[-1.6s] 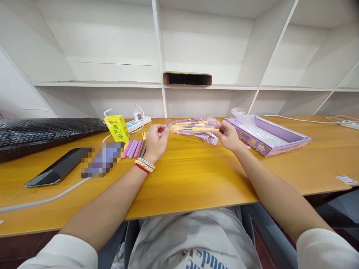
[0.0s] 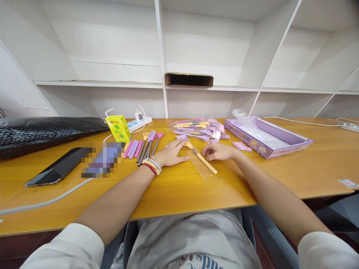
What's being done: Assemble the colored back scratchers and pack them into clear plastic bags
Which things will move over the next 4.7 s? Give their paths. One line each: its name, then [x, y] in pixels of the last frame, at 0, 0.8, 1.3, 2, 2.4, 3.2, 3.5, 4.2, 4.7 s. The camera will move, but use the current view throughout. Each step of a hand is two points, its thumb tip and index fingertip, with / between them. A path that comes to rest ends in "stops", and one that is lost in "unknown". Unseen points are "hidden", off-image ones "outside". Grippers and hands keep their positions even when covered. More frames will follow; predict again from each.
yellow telescopic back scratcher: [199, 155] [200, 152] [200, 155] [214, 141] [217, 126] [178, 139] [185, 133] [210, 129] [218, 126]
yellow handle grip: [207, 164] [209, 156] [209, 160] [224, 137] [229, 127] [194, 147] [179, 153] hidden hidden
clear plastic bag: [197, 161] [199, 156] [198, 158] [191, 152] [193, 153] [196, 156] stops
small purple label card: [182, 137] [177, 140] [174, 140] [163, 139] stops
left hand: [189, 158]/[188, 140] [188, 154]/[183, 142] [189, 153]/[183, 142] [182, 147]/[172, 142] [182, 146]/[175, 141] [193, 148]/[194, 147] [188, 144]/[186, 148] [173, 139]/[171, 141] [158, 132]/[156, 133]
right hand: [208, 160]/[204, 158] [208, 159]/[208, 158] [211, 165]/[213, 162] [230, 137]/[227, 136] [233, 130]/[231, 127] [195, 154]/[201, 158] [199, 144]/[202, 150] [265, 111]/[263, 120] [307, 118]/[292, 123]

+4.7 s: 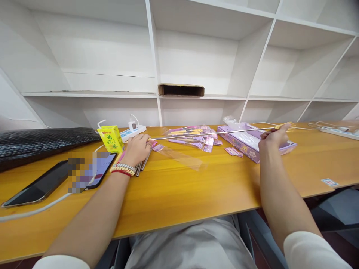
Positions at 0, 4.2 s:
left hand: [152, 141]/[150, 143] [132, 141]/[126, 149]

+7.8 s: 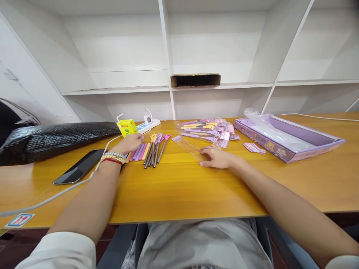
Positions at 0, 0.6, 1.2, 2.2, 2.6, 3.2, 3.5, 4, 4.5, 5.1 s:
clear plastic bag: [192, 149] [187, 150] [187, 150] [187, 152] [202, 160] [201, 161] [201, 164] [210, 201] [204, 202] [189, 202]
small purple label card: [177, 138] [177, 138] [177, 138] [177, 138] [177, 138] [177, 138] [177, 138] [202, 151] [199, 158] [201, 156]
left hand: [143, 138]/[144, 138] [142, 143]/[144, 144] [148, 142]/[150, 141] [179, 146]/[181, 142] [199, 155]/[197, 151] [198, 157]/[195, 153] [199, 160]/[197, 152] [209, 173]/[210, 172] [202, 165]/[199, 153] [202, 164]/[201, 152]
right hand: [201, 165]/[199, 156] [201, 165]/[199, 154] [201, 165]/[199, 155] [201, 164]/[199, 155] [206, 151]/[205, 149] [211, 148]/[211, 139] [209, 146]/[208, 141] [207, 154]/[204, 151] [205, 158]/[200, 154] [206, 159]/[199, 152]

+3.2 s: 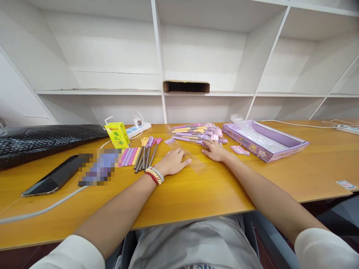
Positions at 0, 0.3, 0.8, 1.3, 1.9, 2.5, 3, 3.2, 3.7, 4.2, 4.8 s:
clear plastic bag: [194, 162] [193, 165] [202, 199] [196, 202] [181, 204] [186, 204] [185, 208] [185, 210] [183, 213] [176, 210] [178, 209]
small purple label card: [170, 141] [170, 141] [194, 154] [191, 161] [193, 159] [192, 155] [192, 158] stops
left hand: [190, 160]/[187, 156] [191, 163]/[189, 155] [201, 174]/[202, 174] [194, 168]/[191, 157] [193, 167]/[193, 155] [191, 160]/[191, 150] [192, 161]/[191, 152] [192, 162]/[191, 156] [193, 163]/[197, 151] [192, 163]/[196, 152] [192, 160]/[195, 146]
right hand: [202, 151]/[201, 143] [200, 150]/[199, 144] [198, 157]/[196, 154] [197, 161]/[192, 157] [198, 162]/[191, 155] [194, 162]/[189, 151] [196, 155]/[191, 150] [197, 152]/[193, 148] [194, 157]/[196, 155] [195, 157]/[195, 158] [195, 157]/[197, 159]

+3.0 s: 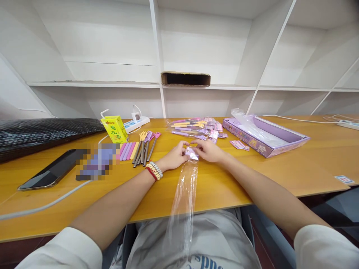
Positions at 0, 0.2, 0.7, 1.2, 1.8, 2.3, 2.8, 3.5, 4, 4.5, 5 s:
clear plastic bag: [183, 202] [183, 204] [182, 207] [174, 204] [177, 202] [170, 195] stops
small purple label card: [191, 153] [193, 154] [193, 155] [193, 156] [194, 153] [224, 120] [240, 114] [238, 142] [234, 142] stops
left hand: [191, 156]/[190, 147] [191, 157]/[190, 151] [192, 158]/[196, 146] [191, 157]/[195, 147] [191, 155]/[194, 140] [191, 158]/[195, 146] [192, 158]/[196, 149] stops
right hand: [195, 149]/[190, 144] [196, 146]/[192, 143] [193, 152]/[195, 150] [194, 152]/[195, 152] [194, 151]/[197, 153] [227, 117]/[225, 123] [242, 116]/[241, 118] [244, 140]/[247, 136] [241, 139]/[245, 136] unknown

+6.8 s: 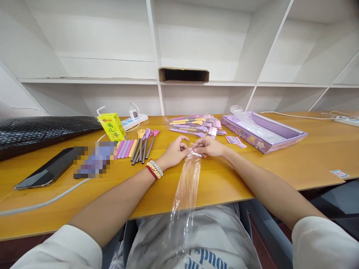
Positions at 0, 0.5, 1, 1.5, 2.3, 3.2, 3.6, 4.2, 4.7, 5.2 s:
clear plastic bag: [186, 194] [201, 184] [192, 150] [266, 96] [255, 123] stops
left hand: [194, 149]/[191, 143] [187, 142]/[182, 150] [164, 130]/[165, 136] [185, 143]/[181, 140] [184, 150]/[182, 149] [186, 153]/[184, 152] stops
right hand: [194, 152]/[194, 152] [193, 148]/[194, 142] [198, 164]/[190, 141] [259, 114]/[261, 112] [262, 128]/[262, 123] [200, 141]/[201, 127] [204, 138]/[205, 127] [206, 135]/[204, 132] [204, 137]/[205, 130] [210, 133]/[206, 133]

